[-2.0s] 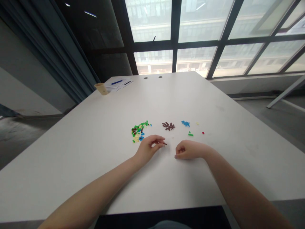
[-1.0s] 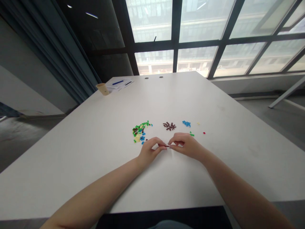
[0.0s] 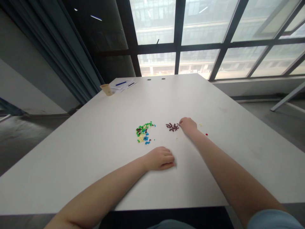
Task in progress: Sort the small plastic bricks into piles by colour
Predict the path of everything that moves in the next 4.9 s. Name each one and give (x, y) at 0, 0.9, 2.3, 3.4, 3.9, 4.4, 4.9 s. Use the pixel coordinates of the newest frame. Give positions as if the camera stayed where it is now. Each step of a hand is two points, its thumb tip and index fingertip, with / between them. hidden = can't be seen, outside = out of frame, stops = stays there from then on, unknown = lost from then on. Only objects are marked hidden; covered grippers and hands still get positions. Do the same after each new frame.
tiny blue brick: (154, 140) hidden (170, 147) (196, 127) (193, 126) hidden hidden
left hand: (175, 166)/(169, 166) (154, 139)/(155, 140) (167, 143)/(166, 146) (173, 146)/(174, 149) (176, 150)/(175, 152) (174, 150)/(174, 152) (152, 138)/(149, 139)
right hand: (180, 124)/(179, 125) (178, 152)/(180, 157) (178, 150)/(179, 153) (198, 127)/(196, 128) (194, 127)/(192, 128) (178, 156)/(182, 157) (179, 157)/(182, 158)

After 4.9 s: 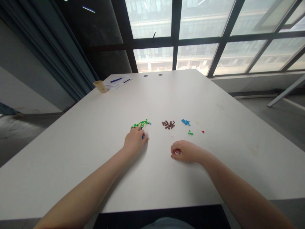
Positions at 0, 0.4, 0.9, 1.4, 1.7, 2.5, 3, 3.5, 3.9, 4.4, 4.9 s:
small brown brick: hidden hidden hidden (165, 146) (166, 151) (165, 148) (168, 139) (169, 121) hidden hidden hidden
left hand: (147, 137)/(144, 138) (147, 135)/(147, 138) (147, 135)/(148, 137) (167, 148)/(165, 145) (168, 153)/(163, 150) (167, 150)/(162, 148) (166, 145)/(163, 149) (169, 165)/(161, 166) (167, 159)/(161, 162) (139, 139)/(143, 139) (143, 138)/(144, 139)
right hand: (175, 156)/(177, 157) (175, 156)/(179, 157) (175, 156)/(179, 158) (174, 157)/(178, 158) (174, 156)/(178, 158) (169, 150)/(167, 147) (170, 139)/(168, 138) (170, 120)/(169, 120) (173, 119)/(172, 120) (171, 154)/(177, 158) (171, 153)/(176, 157)

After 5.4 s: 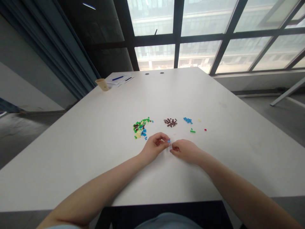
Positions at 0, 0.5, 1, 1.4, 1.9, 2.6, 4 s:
blue brick: (169, 141) (169, 143) (168, 143) (168, 144) (167, 143) (169, 141) (185, 119)
left hand: (171, 144)/(168, 141) (172, 147)/(168, 143) (171, 146)/(167, 143) (169, 145)/(167, 144) (169, 145)/(166, 142) (170, 144)/(169, 140) (174, 151)/(173, 152)
right hand: (172, 151)/(177, 154) (172, 151)/(177, 154) (172, 151)/(177, 154) (173, 151)/(178, 155) (173, 151)/(178, 154) (173, 142)/(168, 141) (187, 121)/(186, 122)

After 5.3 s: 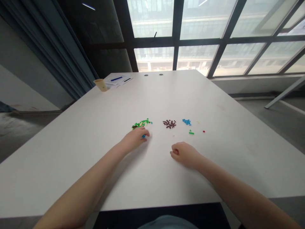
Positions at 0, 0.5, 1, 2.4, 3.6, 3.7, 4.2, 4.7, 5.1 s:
small blue brick: hidden hidden (154, 136) (167, 148) hidden hidden hidden hidden hidden
small blue brick: hidden hidden hidden (147, 138) (147, 138) (147, 138) (147, 138) (157, 142) (166, 145)
left hand: (146, 139)/(149, 138) (144, 138)/(147, 140) (155, 137)/(154, 136) (167, 145)/(166, 150) (176, 159)/(173, 162) (174, 156)/(173, 159) (145, 136)/(149, 136) (151, 136)/(152, 136) (167, 146)/(165, 144)
right hand: (173, 153)/(179, 156) (173, 153)/(180, 156) (172, 154)/(179, 157) (169, 149)/(165, 149) (193, 128)/(192, 131) (189, 136)/(190, 140) (179, 149)/(184, 151) stops

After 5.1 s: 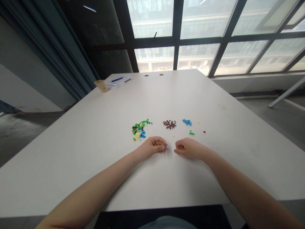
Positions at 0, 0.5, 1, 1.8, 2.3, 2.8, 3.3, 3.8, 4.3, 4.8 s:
small blue brick: (166, 146) (166, 149) (166, 147) (167, 149) (190, 123) (190, 122) hidden hidden hidden hidden
left hand: (166, 148)/(165, 146) (165, 149)/(166, 149) (165, 148)/(166, 148) (167, 150)/(167, 149) (169, 151)/(171, 149) (168, 150)/(171, 149) (164, 146)/(169, 143) (138, 140)/(139, 140) (145, 137)/(146, 138) (168, 153)/(166, 148)
right hand: (177, 151)/(183, 153) (176, 151)/(183, 152) (176, 151)/(183, 153) (170, 150)/(168, 152) (191, 124)/(189, 125) (191, 124)/(189, 125) (175, 153)/(182, 154) stops

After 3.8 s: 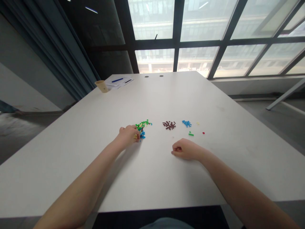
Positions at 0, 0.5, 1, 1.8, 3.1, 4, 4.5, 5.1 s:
small blue brick: hidden hidden (167, 152) (170, 148) (185, 128) hidden hidden hidden
left hand: (137, 140)/(139, 140) (145, 138)/(145, 139) (168, 154)/(166, 148) (167, 153)/(167, 147) (170, 150)/(169, 148) (171, 147)/(169, 150) (141, 137)/(147, 136) (157, 137)/(155, 137)
right hand: (175, 152)/(182, 153) (175, 153)/(182, 153) (175, 153)/(181, 155) (173, 149)/(172, 149) (186, 129)/(185, 130) (190, 132)/(191, 136) (176, 152)/(180, 154) (175, 153)/(180, 154)

